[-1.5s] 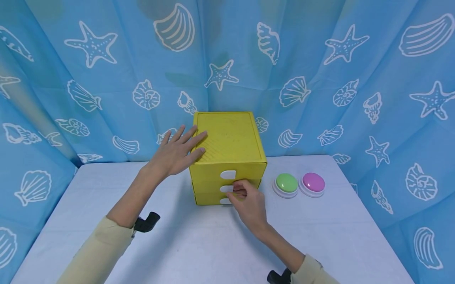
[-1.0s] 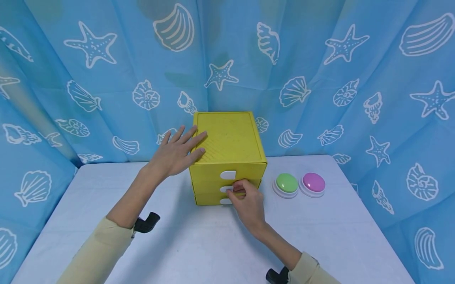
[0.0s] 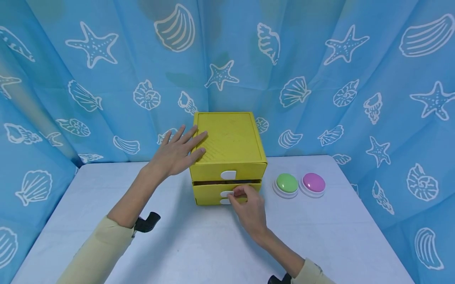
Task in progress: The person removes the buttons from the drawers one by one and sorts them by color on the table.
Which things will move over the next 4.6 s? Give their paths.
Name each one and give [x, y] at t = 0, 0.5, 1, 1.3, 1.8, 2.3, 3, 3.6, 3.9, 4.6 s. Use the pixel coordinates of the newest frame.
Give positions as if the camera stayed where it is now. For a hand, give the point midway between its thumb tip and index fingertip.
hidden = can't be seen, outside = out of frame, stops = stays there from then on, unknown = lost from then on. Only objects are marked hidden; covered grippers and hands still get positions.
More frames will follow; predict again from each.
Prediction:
yellow drawer with white handle: [225, 192] [226, 197] [227, 203] [226, 206] [226, 212] [226, 218] [227, 224] stops
right hand: [234, 192] [234, 197] [235, 204] [235, 207] [235, 214] [236, 221] [236, 226] stops

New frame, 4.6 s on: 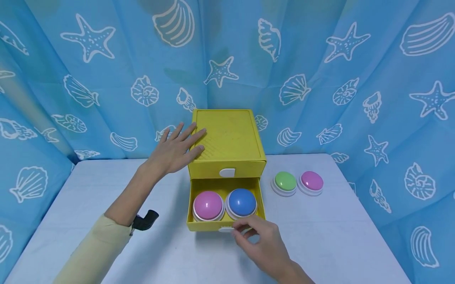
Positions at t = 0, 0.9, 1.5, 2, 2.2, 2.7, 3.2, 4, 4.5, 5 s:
pink button with white base: [208, 206] [208, 206] [208, 206] [208, 206] [208, 206] [208, 206] [208, 206] [211, 204] [218, 199] [244, 196]
right hand: [236, 226] [224, 200] [211, 199] [209, 202] [210, 203] [211, 204] [210, 204] [214, 201] [221, 197] [246, 194]

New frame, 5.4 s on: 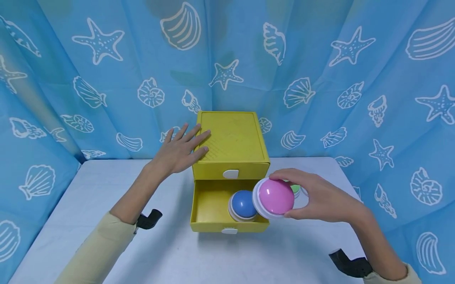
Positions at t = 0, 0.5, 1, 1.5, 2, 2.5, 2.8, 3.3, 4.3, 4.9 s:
pink button with white base: [274, 197] [294, 204] [299, 206] [300, 210] [298, 210] [297, 210] [297, 210] [297, 209] [305, 211] [305, 211]
right hand: [276, 197] [294, 203] [300, 204] [300, 206] [299, 207] [297, 207] [297, 206] [296, 206] [278, 197] [258, 196]

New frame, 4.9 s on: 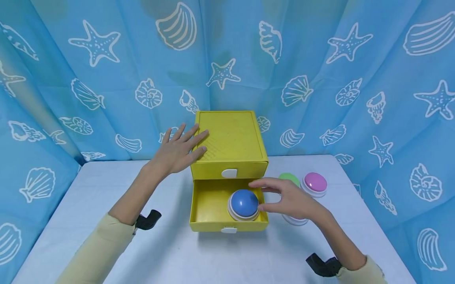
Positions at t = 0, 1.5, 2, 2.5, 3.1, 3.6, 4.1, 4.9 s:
blue button with white base: [244, 204] [243, 204] [243, 204] [241, 201] [252, 196] [278, 192] [303, 197] [325, 201]
right hand: [256, 195] [244, 202] [243, 203] [241, 198] [253, 193] [278, 189] [302, 193] [322, 197]

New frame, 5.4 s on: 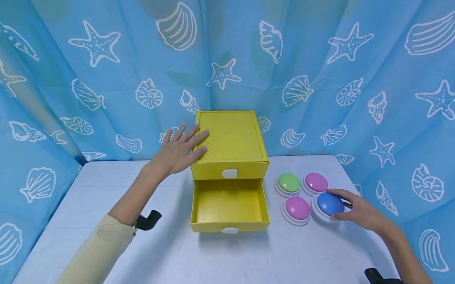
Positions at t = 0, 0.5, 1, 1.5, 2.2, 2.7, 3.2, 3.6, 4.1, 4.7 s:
right hand: [327, 201] [324, 204] [324, 204] [324, 203] [307, 192] [288, 200] [267, 220] [246, 235] [240, 233] [239, 231]

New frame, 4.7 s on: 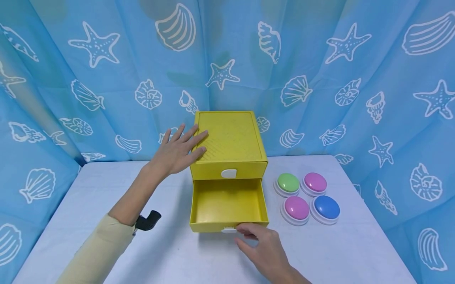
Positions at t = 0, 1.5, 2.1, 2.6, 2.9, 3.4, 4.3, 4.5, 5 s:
yellow drawer with white handle: [228, 226] [229, 213] [228, 200] [227, 191] [227, 188] stops
right hand: [239, 231] [236, 214] [235, 201] [234, 191] [235, 188] [234, 187] [235, 190] [235, 194] [233, 199]

